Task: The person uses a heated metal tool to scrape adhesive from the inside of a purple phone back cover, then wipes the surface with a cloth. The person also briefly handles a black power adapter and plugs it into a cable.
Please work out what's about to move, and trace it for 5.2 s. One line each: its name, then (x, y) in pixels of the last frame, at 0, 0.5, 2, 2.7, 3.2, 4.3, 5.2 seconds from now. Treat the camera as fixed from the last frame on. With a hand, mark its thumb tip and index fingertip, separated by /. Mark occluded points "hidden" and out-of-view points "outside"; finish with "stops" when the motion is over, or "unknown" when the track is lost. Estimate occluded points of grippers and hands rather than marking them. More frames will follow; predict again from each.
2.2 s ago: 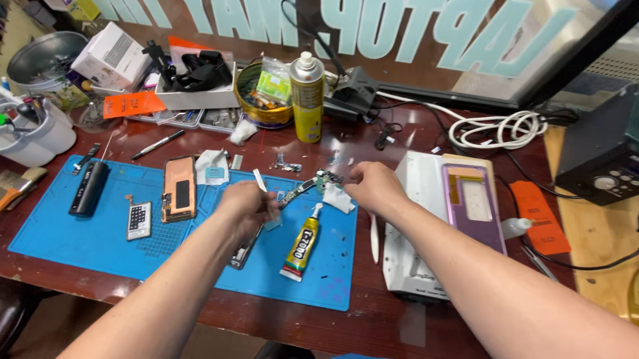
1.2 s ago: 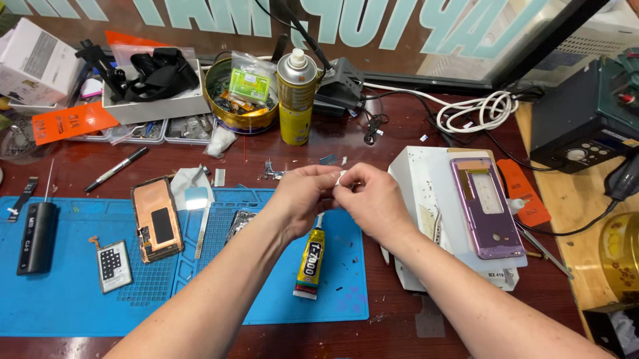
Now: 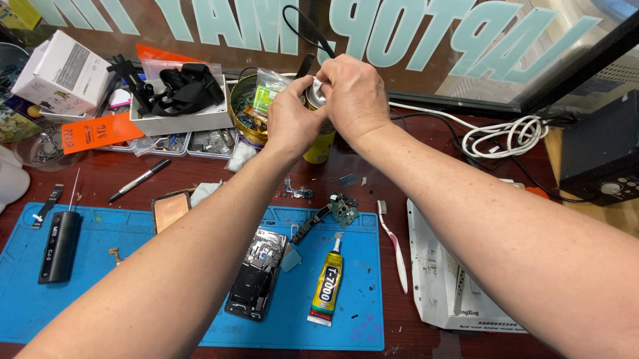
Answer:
small white cleaning cloth: (318, 88) (310, 87) (541, 243) (546, 249) (561, 267) (546, 284) (585, 300)
left hand: (335, 104)/(310, 76) (329, 106)/(304, 77) (546, 329)/(498, 237) (541, 327)/(495, 236) (549, 330)/(501, 242) (542, 331)/(492, 245) (546, 335)/(498, 243)
right hand: (323, 85)/(324, 79) (317, 76)/(314, 70) (541, 243)/(541, 238) (541, 244)/(540, 238) (559, 265)/(551, 259) (545, 288)/(546, 286) (577, 302)/(576, 296)

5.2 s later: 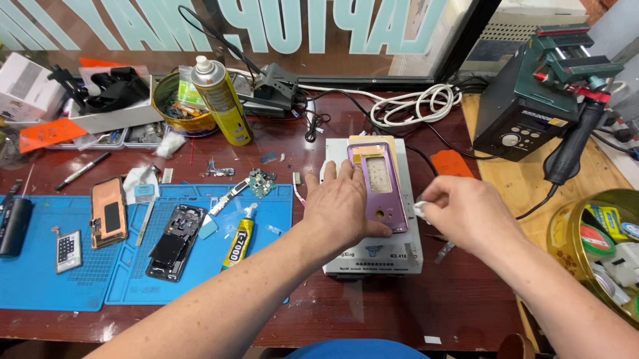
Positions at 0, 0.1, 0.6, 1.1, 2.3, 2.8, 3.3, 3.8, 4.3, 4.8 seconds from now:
small white cleaning cloth: (420, 209) (388, 214) (390, 161) (348, 145) (369, 137) (374, 139) (415, 159) (401, 147) (391, 146) (391, 151)
right hand: (419, 213)/(423, 210) (398, 206)/(397, 199) (388, 163)/(389, 159) (355, 142)/(355, 138) (378, 134)/(376, 129) (385, 134)/(383, 130) (405, 147)/(408, 146) (388, 139)/(393, 142) (390, 142)/(389, 141) (388, 143)/(391, 146)

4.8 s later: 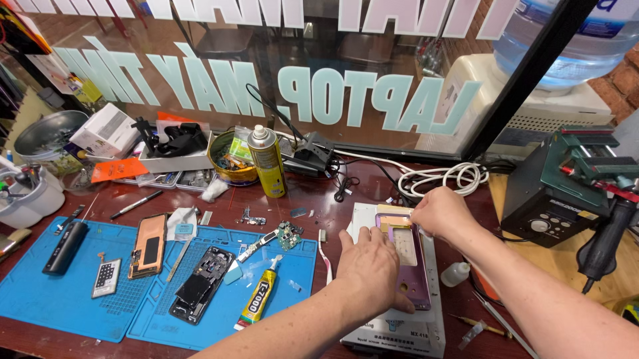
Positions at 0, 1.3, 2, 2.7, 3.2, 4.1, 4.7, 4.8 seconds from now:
small white cleaning cloth: (417, 223) (383, 212) (426, 202) (411, 224) (414, 233) (425, 275) (430, 308) (448, 327)
left hand: (411, 317)/(381, 252) (418, 316)/(385, 235) (413, 315)/(381, 243) (413, 318)/(381, 246) (411, 318)/(382, 248) (387, 314)/(383, 243) (377, 310)/(380, 247) (377, 310)/(385, 244)
right hand: (414, 216)/(418, 219) (391, 220)/(391, 216) (425, 208)/(428, 202) (414, 226)/(416, 220) (417, 236)/(417, 228) (433, 287)/(431, 281) (439, 321)/(437, 312) (448, 327)/(448, 319)

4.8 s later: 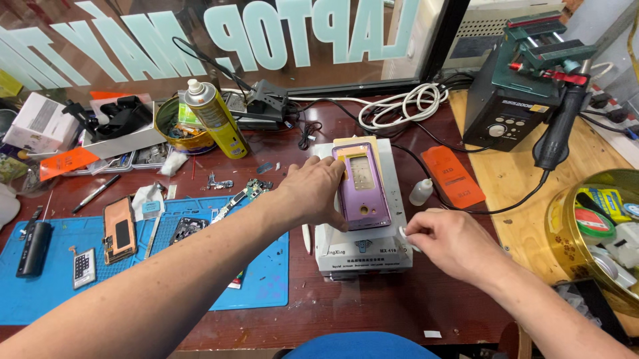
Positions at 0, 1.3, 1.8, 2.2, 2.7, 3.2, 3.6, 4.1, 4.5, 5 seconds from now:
purple phone back frame: (361, 185) (359, 169) (352, 187) (352, 198) (350, 201) (350, 201) (350, 201) (350, 201) (350, 201) (349, 194)
small white cleaning cloth: (407, 236) (412, 249) (392, 260) (412, 230) (355, 148) (202, 117) (175, 85) (179, 85) (183, 71) (404, 129)
left hand: (341, 235)/(341, 175) (336, 192)/(338, 148) (372, 194)/(330, 168) (376, 205)/(331, 183) (335, 174)/(333, 174) (195, 131)/(211, 131) (197, 91)/(175, 77) (194, 96)/(183, 83) (190, 111)/(162, 89) (346, 188)/(309, 178)
right hand: (407, 236)/(407, 230) (408, 227)/(406, 224) (388, 236)/(385, 242) (421, 219)/(416, 216) (360, 143)/(353, 139) (199, 112)/(198, 104) (177, 83)/(174, 79) (179, 81)/(178, 79) (185, 75)/(183, 67) (402, 121)/(404, 116)

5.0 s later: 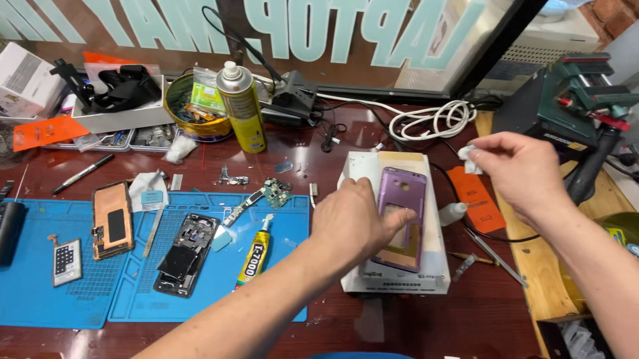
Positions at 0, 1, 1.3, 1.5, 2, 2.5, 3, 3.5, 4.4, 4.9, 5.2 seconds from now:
small white cleaning cloth: (468, 159) (413, 176) (403, 172) (414, 177) (403, 175) (411, 178) (438, 175) (456, 180) (429, 170) (422, 186) (422, 189)
left hand: (410, 217)/(360, 196) (430, 226)/(385, 194) (428, 227)/(383, 196) (427, 226)/(382, 194) (425, 226)/(383, 195) (426, 225)/(381, 195) (425, 226)/(381, 197) (430, 226)/(383, 195) stops
right hand: (470, 150)/(470, 144) (414, 171)/(414, 168) (408, 166)/(406, 164) (415, 171)/(414, 167) (408, 172)/(407, 168) (416, 175)/(413, 171) (438, 172)/(433, 169) (450, 175)/(447, 172) (436, 168)/(436, 166) (422, 177)/(422, 174) (423, 178)/(423, 178)

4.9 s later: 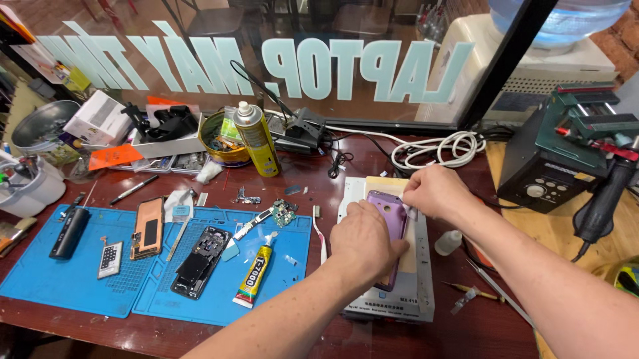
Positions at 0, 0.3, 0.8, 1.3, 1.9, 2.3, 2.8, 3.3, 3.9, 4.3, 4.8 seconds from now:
small white cleaning cloth: (408, 207) (408, 211) (410, 215) (411, 211) (414, 223) (424, 275) (410, 231) (435, 256) (421, 277) (391, 282) (399, 282)
left hand: (406, 250)/(363, 215) (405, 248)/(363, 217) (384, 235)/(368, 225) (370, 251)/(370, 225) (377, 248)/(371, 203) (378, 246)/(369, 199) (376, 248)/(368, 203) (377, 248)/(367, 202) (378, 250)/(370, 206) stops
right hand: (407, 198)/(408, 196) (408, 200)/(409, 200) (410, 201)/(412, 205) (410, 201)/(412, 201) (412, 210)/(417, 209) (425, 262)/(429, 259) (410, 226)/(410, 224) (437, 254)/(435, 253) (433, 286)/(431, 280) (392, 298)/(390, 287) (399, 300)/(396, 287)

